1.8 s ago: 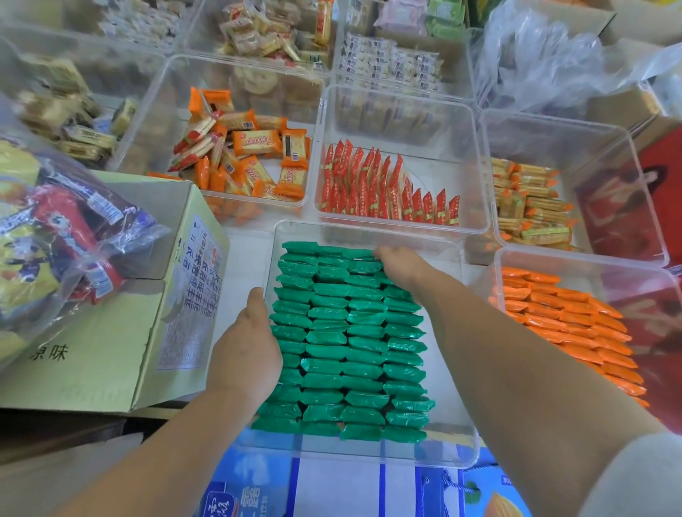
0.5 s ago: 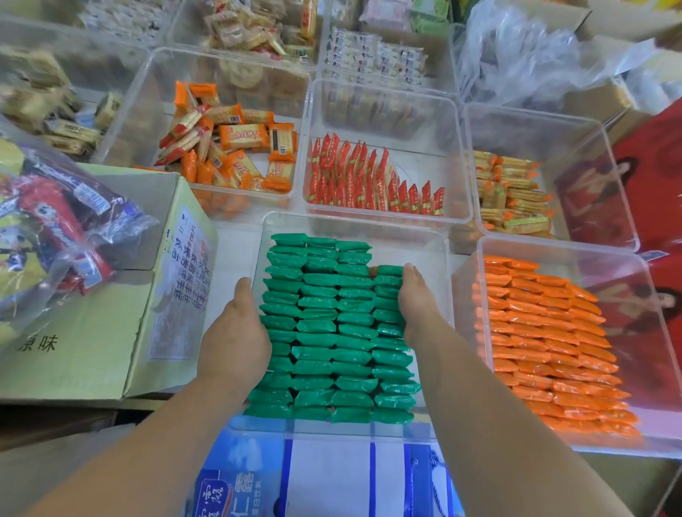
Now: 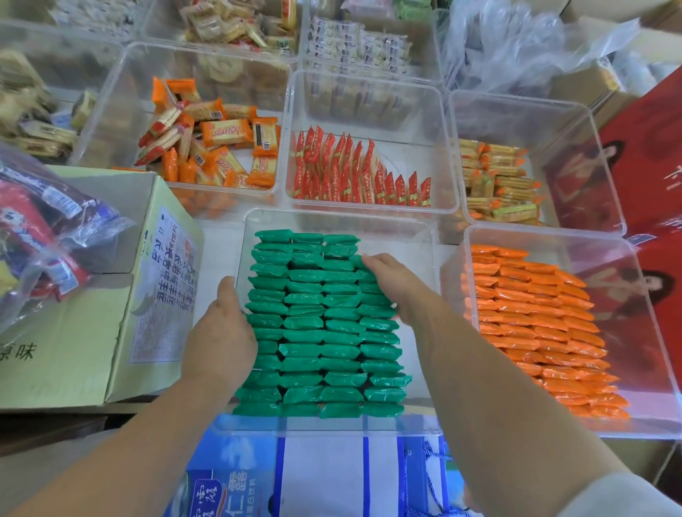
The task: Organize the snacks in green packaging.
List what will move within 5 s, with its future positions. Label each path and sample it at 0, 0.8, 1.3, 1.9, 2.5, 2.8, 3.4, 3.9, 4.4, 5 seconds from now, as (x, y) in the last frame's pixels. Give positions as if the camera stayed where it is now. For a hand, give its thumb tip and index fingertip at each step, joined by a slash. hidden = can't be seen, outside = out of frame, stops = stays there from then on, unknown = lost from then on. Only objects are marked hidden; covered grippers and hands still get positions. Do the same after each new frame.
left hand: (235, 318)/(226, 276) (234, 317)/(226, 276) (234, 319)/(226, 278) (231, 322)/(226, 277) (248, 313)/(230, 271) (310, 311)/(291, 257) (318, 300)/(294, 254) (266, 268)/(244, 243) (310, 262)/(294, 228) (311, 265)/(302, 240)
right hand: (366, 255)/(362, 268) (355, 265)/(359, 279) (381, 248)/(370, 274) (375, 314)/(384, 318) (363, 329)/(380, 336) (361, 319)/(388, 317) (333, 259)/(353, 249) (328, 245)/(350, 243) (333, 253)/(339, 232) (322, 278)/(327, 236)

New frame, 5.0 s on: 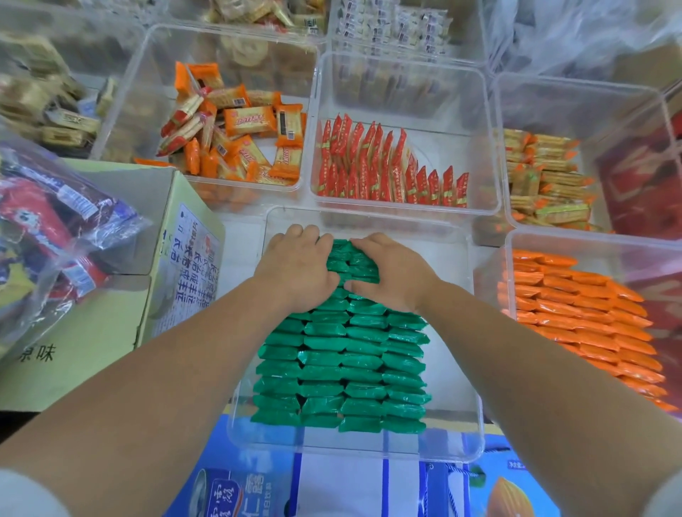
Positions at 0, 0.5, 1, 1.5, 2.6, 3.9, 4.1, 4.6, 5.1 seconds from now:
left hand: (335, 268)/(325, 239) (279, 331)/(235, 281) (257, 337)/(250, 290) (256, 340)/(249, 291) (251, 341)/(244, 291) (253, 338)/(242, 289) (253, 340)/(243, 290) (257, 338)/(247, 288) (256, 342)/(249, 288)
right hand: (345, 282)/(352, 236) (413, 254)/(434, 236) (383, 259)/(387, 284) (417, 267)/(400, 288) (392, 350)/(390, 359) (382, 251)/(382, 255) (383, 257)/(381, 263) (391, 258)/(424, 250) (406, 293)/(417, 299)

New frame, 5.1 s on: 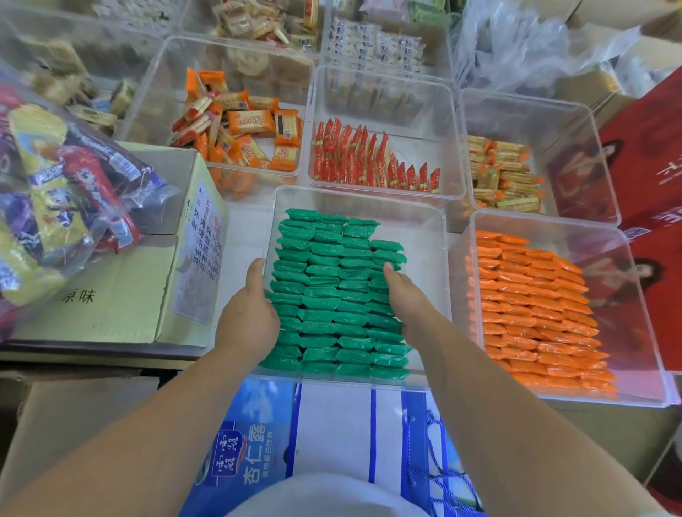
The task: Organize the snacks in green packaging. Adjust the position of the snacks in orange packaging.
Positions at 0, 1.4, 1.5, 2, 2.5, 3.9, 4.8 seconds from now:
rows of green snack packets: (336, 295) (321, 293) stops
rows of orange snack packets: (536, 309) (536, 309) (536, 309) (520, 312) (510, 313) (520, 310) (520, 313)
left hand: (261, 302)/(255, 256) (503, 399)/(489, 356) (512, 395)/(495, 349) (520, 386)/(468, 354) (525, 383)/(481, 335) (539, 335)/(498, 279) (541, 315)/(497, 267)
right hand: (389, 262)/(398, 273) (556, 372)/(554, 344) (571, 361)/(579, 329) (591, 316)/(566, 334) (562, 324)/(540, 340) (561, 304)/(540, 306) (532, 249)/(517, 252)

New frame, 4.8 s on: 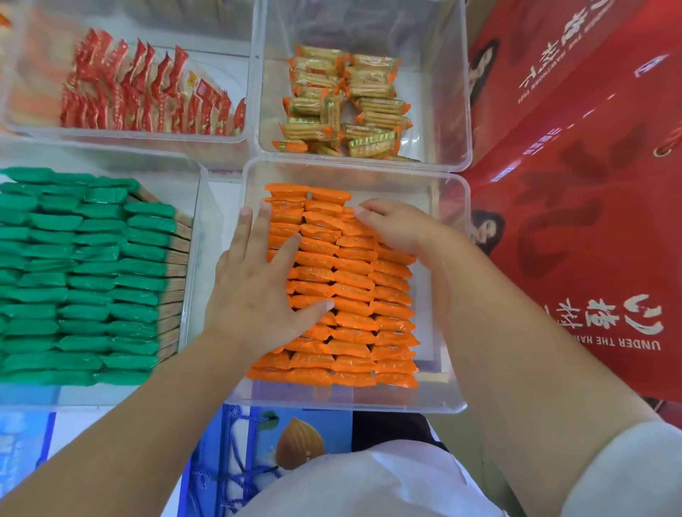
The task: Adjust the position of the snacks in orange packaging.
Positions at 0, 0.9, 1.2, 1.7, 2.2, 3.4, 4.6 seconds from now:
single orange snack packet: hidden (384, 220) (383, 226) (382, 219) (359, 191) (367, 200) (357, 194)
left hand: (329, 298)/(293, 234) (354, 243)/(331, 206) (353, 245)/(330, 209) (359, 247)/(345, 195) (353, 249)/(336, 196) (377, 250)/(353, 203) (358, 267)/(338, 210)
right hand: (354, 206)/(350, 208) (377, 188)/(369, 205) (369, 204)/(367, 224) (381, 230)/(372, 226) (357, 200)/(363, 190) (386, 225)/(387, 231) (404, 214)/(403, 210)

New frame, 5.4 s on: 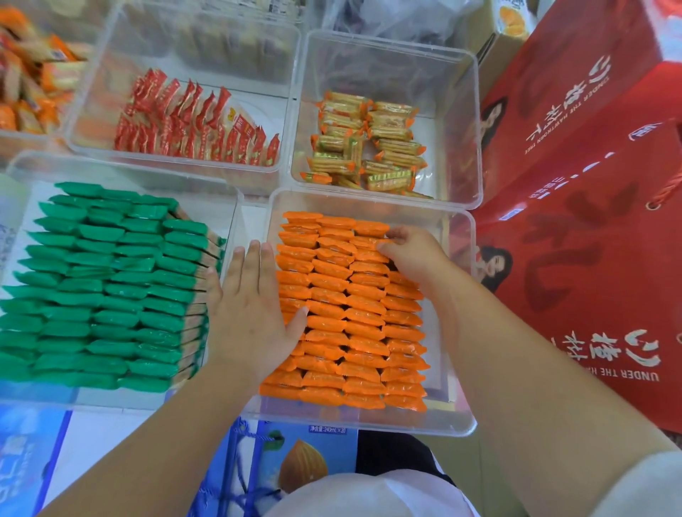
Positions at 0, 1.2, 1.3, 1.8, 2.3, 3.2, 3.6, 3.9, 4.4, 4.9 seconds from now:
left hand: (304, 303)/(259, 243) (305, 303)/(259, 243) (304, 304)/(259, 244) (304, 305)/(259, 244) (304, 305)/(259, 246) (292, 300)/(259, 246) (281, 298)/(260, 245) (279, 299)/(258, 245) (277, 297)/(259, 245) (287, 298)/(261, 245)
right hand: (377, 244)/(379, 235) (393, 254)/(383, 261) (388, 256)/(385, 253) (389, 256)/(398, 250) (419, 266)/(401, 282) (376, 329)/(405, 318) (296, 246)/(294, 207) (286, 258)/(287, 221) (342, 257)/(362, 218) (341, 275)/(355, 229)

